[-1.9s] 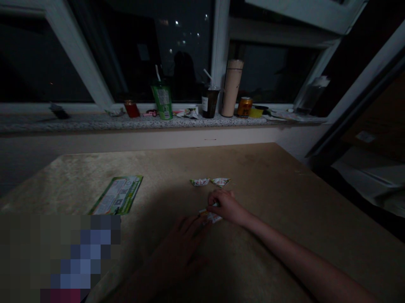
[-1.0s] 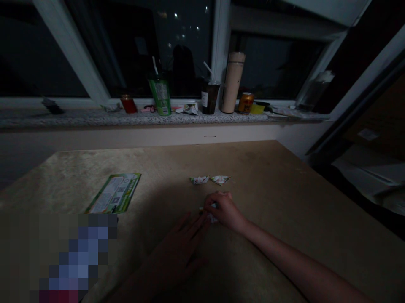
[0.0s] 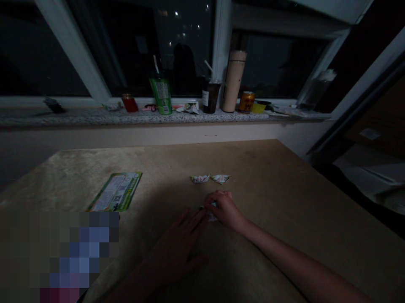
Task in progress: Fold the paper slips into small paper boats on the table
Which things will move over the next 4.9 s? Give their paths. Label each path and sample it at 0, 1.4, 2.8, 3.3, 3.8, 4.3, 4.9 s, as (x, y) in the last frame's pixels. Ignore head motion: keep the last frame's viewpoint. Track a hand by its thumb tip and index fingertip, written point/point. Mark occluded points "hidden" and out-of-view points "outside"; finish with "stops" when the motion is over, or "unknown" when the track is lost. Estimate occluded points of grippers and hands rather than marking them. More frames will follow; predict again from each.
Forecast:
left hand: (205, 258)/(212, 218) (207, 261)/(214, 218) (205, 265)/(209, 225) (206, 267)/(211, 224) (206, 267)/(211, 224) (207, 265)/(211, 223) (206, 263)/(209, 219)
right hand: (206, 205)/(205, 208) (218, 238)/(205, 226) (216, 234)/(206, 225) (218, 231)/(209, 224) (222, 229)/(213, 225) (222, 229)/(212, 222) (222, 227)/(211, 220)

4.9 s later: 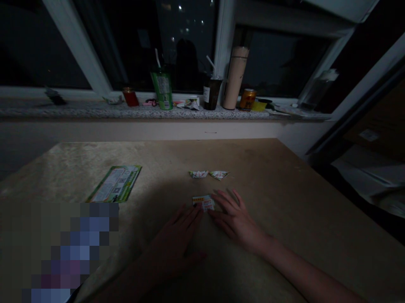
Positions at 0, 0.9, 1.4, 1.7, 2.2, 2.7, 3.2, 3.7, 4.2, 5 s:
printed paper slip: (204, 204) (204, 203) (203, 203) (202, 204) (198, 216) (200, 202) (204, 210) (200, 207) (200, 206) (199, 203)
left hand: (201, 254)/(205, 213) (202, 252)/(206, 214) (198, 248)/(202, 214) (195, 241)/(202, 214) (187, 221)/(190, 208) (188, 223)/(198, 204) (191, 227)/(200, 207) (192, 229)/(198, 206) (192, 245)/(202, 214) (191, 250)/(200, 212)
right hand: (218, 220)/(208, 213) (220, 218)/(212, 215) (216, 215)/(209, 208) (208, 207)/(202, 194) (202, 209)/(199, 210) (206, 210)/(198, 210) (214, 220)/(207, 221) (209, 225)/(204, 222) (207, 227)/(206, 224) (207, 206)/(209, 208)

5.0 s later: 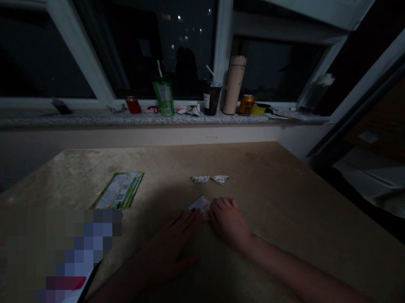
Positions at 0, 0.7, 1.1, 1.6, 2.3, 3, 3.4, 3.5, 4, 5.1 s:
left hand: (195, 257)/(203, 218) (199, 263)/(205, 218) (199, 263)/(205, 219) (197, 264)/(204, 219) (201, 264)/(204, 219) (201, 267)/(205, 219) (201, 267)/(205, 220) (200, 266)/(205, 220) (200, 263)/(204, 220) (206, 262)/(211, 221)
right hand: (210, 211)/(212, 213) (210, 210)/(213, 214) (210, 210)/(212, 214) (211, 210)/(212, 213) (210, 235)/(203, 226) (218, 229)/(209, 223) (221, 228)/(212, 225) (221, 229)/(213, 225) (222, 227)/(216, 226) (217, 227)/(210, 224)

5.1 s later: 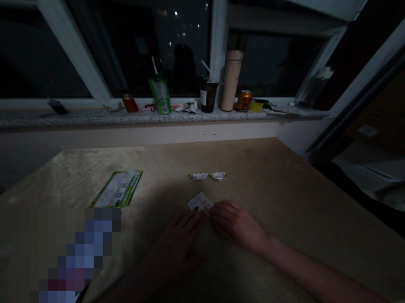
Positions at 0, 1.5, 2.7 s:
printed paper slip: (201, 204) (202, 211) (209, 212)
left hand: (205, 257)/(209, 218) (188, 220)/(196, 212) (191, 222)/(198, 209)
right hand: (215, 223)/(209, 221) (223, 221)/(214, 218) (219, 212)/(211, 207)

